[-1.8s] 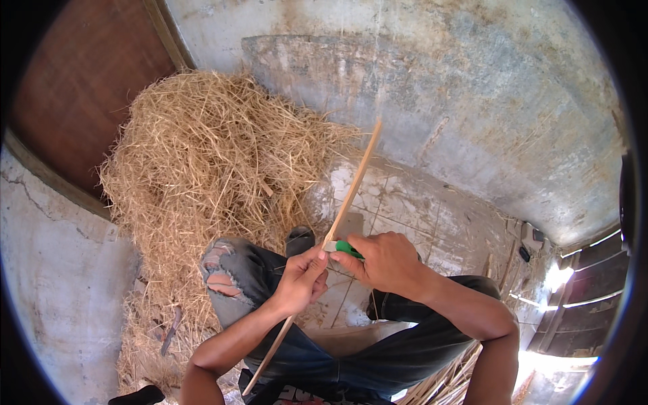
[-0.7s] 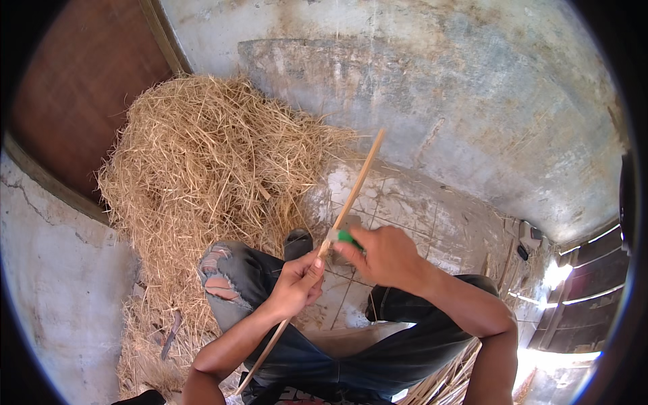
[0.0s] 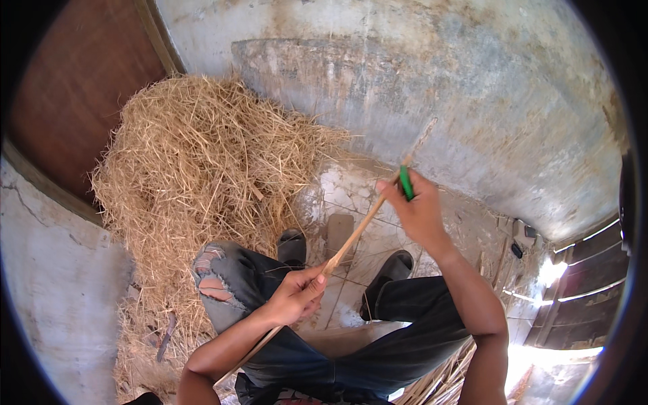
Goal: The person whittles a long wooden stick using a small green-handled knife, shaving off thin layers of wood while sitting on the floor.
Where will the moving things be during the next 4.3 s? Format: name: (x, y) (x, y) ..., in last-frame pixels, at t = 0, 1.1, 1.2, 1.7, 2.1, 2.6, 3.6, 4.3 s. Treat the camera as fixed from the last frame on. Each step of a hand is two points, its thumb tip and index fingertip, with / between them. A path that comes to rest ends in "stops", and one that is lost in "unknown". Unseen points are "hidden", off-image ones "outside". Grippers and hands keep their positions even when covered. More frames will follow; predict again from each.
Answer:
green-handled utility knife: (407, 187) (466, 156) (441, 166) (421, 177) (419, 179) (376, 214) (359, 235) (375, 221)
left hand: (322, 276)/(337, 262) (316, 275)/(339, 271) (314, 273)/(338, 270) (316, 275)/(337, 266) (318, 275)/(338, 266) (310, 267)/(335, 259) (312, 267)/(331, 255) (313, 274)/(332, 270)
right hand: (381, 184)/(394, 190) (454, 144)/(450, 154) (435, 160)/(428, 166) (413, 169)/(418, 188) (407, 169)/(414, 191) (366, 206)/(377, 221) (347, 240)/(360, 232) (361, 229)/(374, 221)

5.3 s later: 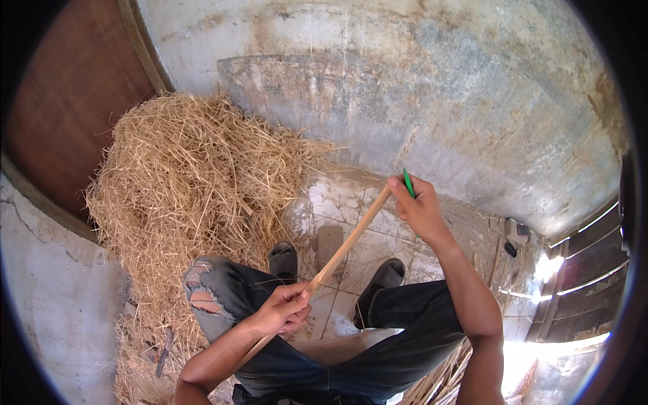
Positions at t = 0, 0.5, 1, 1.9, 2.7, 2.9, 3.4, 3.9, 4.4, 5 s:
long flat wooden stick: (313, 286) (311, 280) (304, 269) (317, 283) (312, 283) (311, 285) (305, 270) (303, 271) (314, 279) (310, 278)
green-handled utility knife: (409, 186) (376, 214) (333, 257) (439, 165) (431, 170) (399, 195) (338, 257) (339, 240) (410, 163) (391, 188)
left hand: (306, 292)/(327, 284) (308, 289)/(315, 266) (301, 281)/(309, 259) (312, 297)/(318, 271) (313, 293)/(316, 266) (314, 294)/(315, 264) (309, 289)/(302, 258) (305, 287)/(298, 256) (315, 294)/(311, 261) (312, 292)/(308, 260)
right hand: (390, 181)/(386, 189) (346, 224)/(359, 220) (319, 262)/(335, 258) (433, 156)/(432, 173) (425, 162)/(422, 182) (379, 190)/(383, 198) (322, 268)/(341, 259) (326, 243)/(344, 247) (401, 150)/(404, 161) (368, 187)/(380, 197)

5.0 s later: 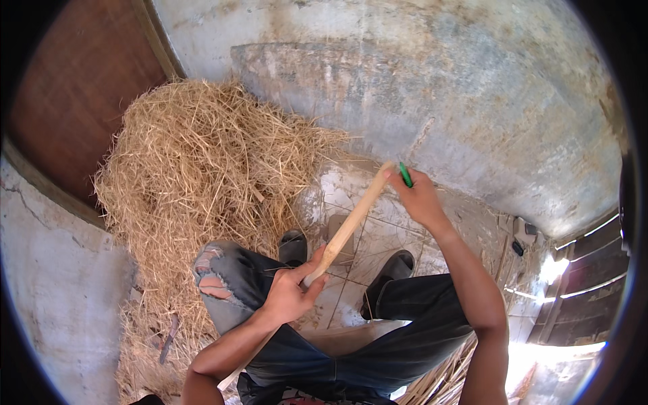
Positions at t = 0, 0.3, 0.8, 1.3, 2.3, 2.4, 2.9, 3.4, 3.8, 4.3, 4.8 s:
green-handled utility knife: (406, 178) (381, 201) (390, 192) (383, 199) (394, 188) (392, 190) (397, 196) (376, 213) (343, 253) (443, 166) (393, 190)
right hand: (384, 176)/(395, 188) (355, 210)/(380, 215) (370, 194)/(380, 188) (365, 204)/(373, 196) (377, 195)/(384, 190) (376, 200)/(379, 194) (379, 204)/(384, 197) (365, 220)/(372, 212) (330, 260)/(350, 256) (433, 152)/(436, 165) (391, 179)/(396, 193)

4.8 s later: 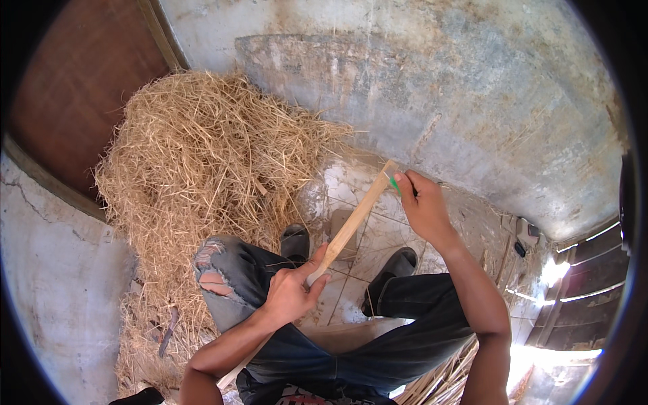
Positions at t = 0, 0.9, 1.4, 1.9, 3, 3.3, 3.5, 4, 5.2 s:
long flat wooden stick: (325, 263) (316, 261) (315, 260) (313, 260) (315, 258) (315, 258) (318, 256) (316, 253) (325, 267)
green-handled utility knife: (399, 186) (357, 224) (362, 203) (357, 212) (340, 249) (351, 235) (347, 237) (349, 233) (464, 154)
left hand: (324, 280)/(320, 246) (318, 275)/(301, 235) (318, 273)/(296, 231) (319, 271)/(293, 228) (321, 271)/(288, 226) (323, 270)/(304, 231) (325, 271)/(313, 236) (318, 266)/(314, 238) (327, 278)/(326, 256)
right hand: (397, 175)/(401, 189) (355, 214)/(366, 227) (360, 197)/(369, 213) (349, 206)/(360, 219) (331, 237)/(342, 253) (330, 246)/(344, 239) (327, 244)/(338, 239) (332, 238)/(344, 231) (461, 142)/(458, 164)

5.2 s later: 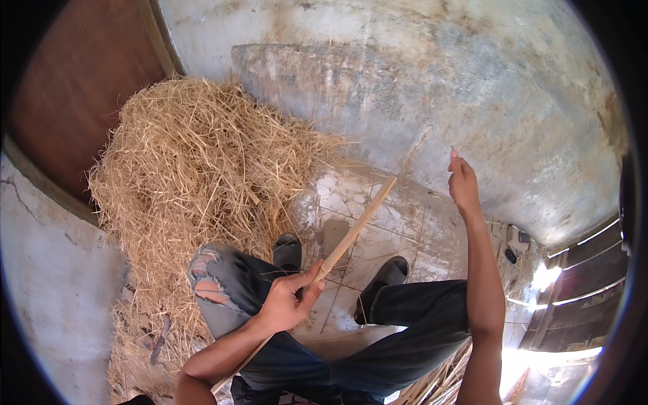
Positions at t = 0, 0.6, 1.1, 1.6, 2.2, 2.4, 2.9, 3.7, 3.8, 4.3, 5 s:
long flat wooden stick: (320, 275) (317, 273) (316, 270) (311, 267) (313, 266) (316, 266) (315, 267) (311, 263) (313, 263) (305, 259) (321, 274)
green-handled utility knife: (457, 166) (389, 205) (364, 223) (340, 248) (359, 231) (358, 242) (348, 238) (341, 248) (349, 239) (352, 266) (415, 187)
left hand: (323, 286)/(321, 264) (319, 283)/(321, 263) (315, 281)/(321, 261) (312, 278)/(316, 259) (311, 272)/(317, 252) (315, 274)/(318, 253) (310, 271)/(322, 260) (309, 266)/(320, 250) (309, 268)/(318, 250) (315, 269)/(310, 242) (327, 284)/(324, 258)
right hand: (454, 154)/(450, 175) (386, 196)/(389, 203) (367, 208)/(374, 217) (345, 233)/(349, 236) (352, 220)/(356, 240) (336, 244)/(350, 248) (342, 232)/(355, 240) (330, 245)/(335, 252) (335, 241)/(336, 249) (333, 279)/(345, 271) (392, 177)/(400, 190)

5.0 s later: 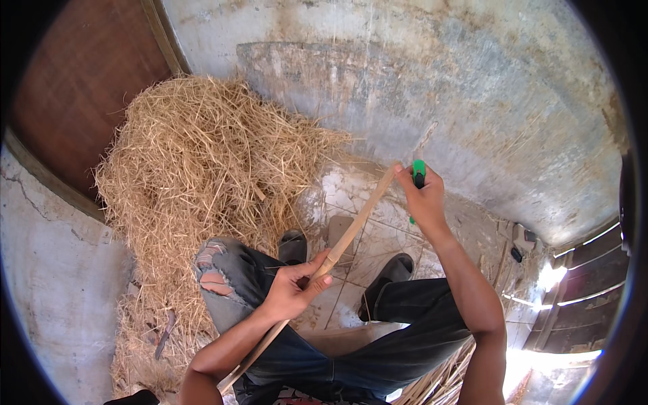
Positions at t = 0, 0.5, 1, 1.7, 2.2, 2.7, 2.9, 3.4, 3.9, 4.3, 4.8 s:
long flat wooden stick: (324, 268) (312, 259) (316, 269) (322, 273) (317, 265) (315, 261) (312, 257) (315, 255) (318, 257) (298, 249) (310, 254)
green-handled utility knife: (418, 182) (343, 252) (396, 182) (404, 188) (363, 221) (343, 257) (352, 260) (356, 241) (348, 243) (342, 259) (338, 249)
left hand: (329, 279)/(327, 253) (321, 269)/(315, 240) (322, 279)/(318, 251) (326, 284)/(323, 257) (323, 276)/(317, 247) (322, 273)/(317, 242) (323, 269)/(314, 239) (325, 271)/(309, 238) (327, 270)/(313, 237) (306, 255)/(293, 229) (319, 264)/(314, 239)
right hand: (394, 172)/(403, 185) (330, 261)/(345, 253) (387, 180)/(394, 184) (397, 184)/(403, 195) (352, 220)/(361, 226) (333, 244)/(344, 265) (340, 247)/(352, 263) (331, 246)/(334, 244) (332, 243)/(335, 253) (322, 267)/(330, 260) (326, 247)/(335, 251)

